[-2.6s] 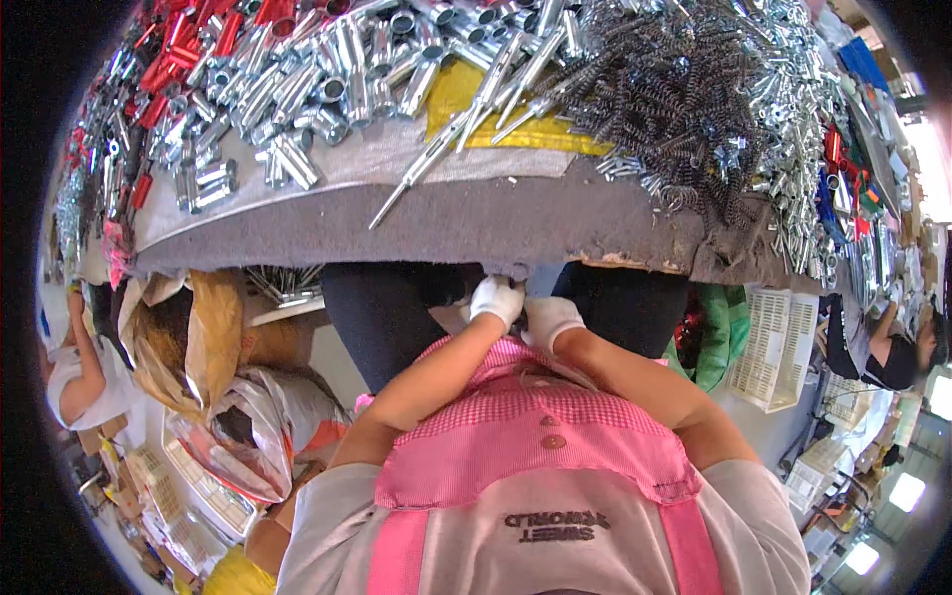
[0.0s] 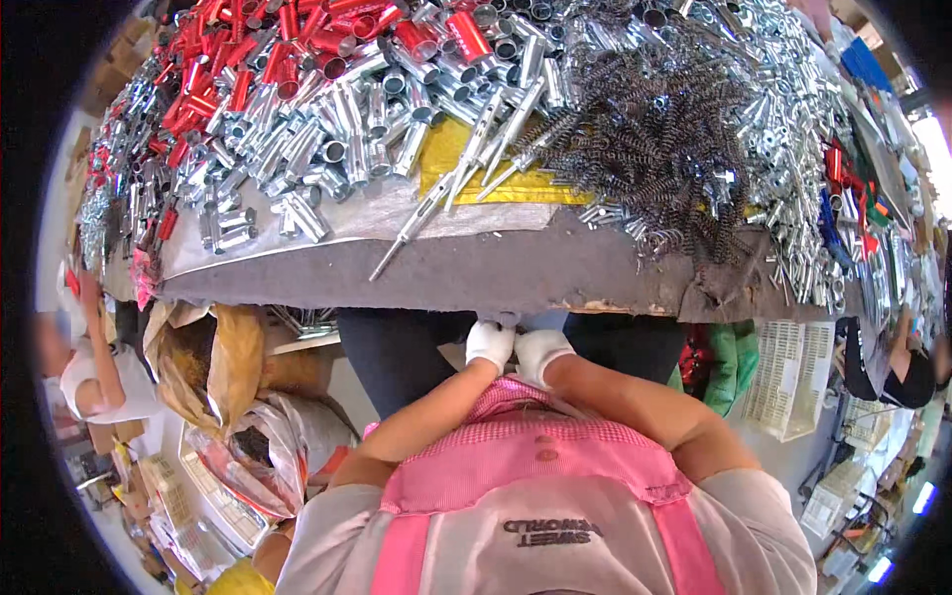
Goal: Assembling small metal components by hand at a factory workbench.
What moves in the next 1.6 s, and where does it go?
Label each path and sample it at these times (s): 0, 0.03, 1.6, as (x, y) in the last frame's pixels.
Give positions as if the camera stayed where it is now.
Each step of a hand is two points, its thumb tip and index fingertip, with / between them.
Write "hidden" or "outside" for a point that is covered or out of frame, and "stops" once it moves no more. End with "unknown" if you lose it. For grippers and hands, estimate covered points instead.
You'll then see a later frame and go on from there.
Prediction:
left hand: (508, 322)/(503, 325) (506, 319)/(503, 323) (519, 359)/(518, 326)
right hand: (514, 366)/(520, 350) (514, 367)/(520, 352) (545, 380)/(557, 349)

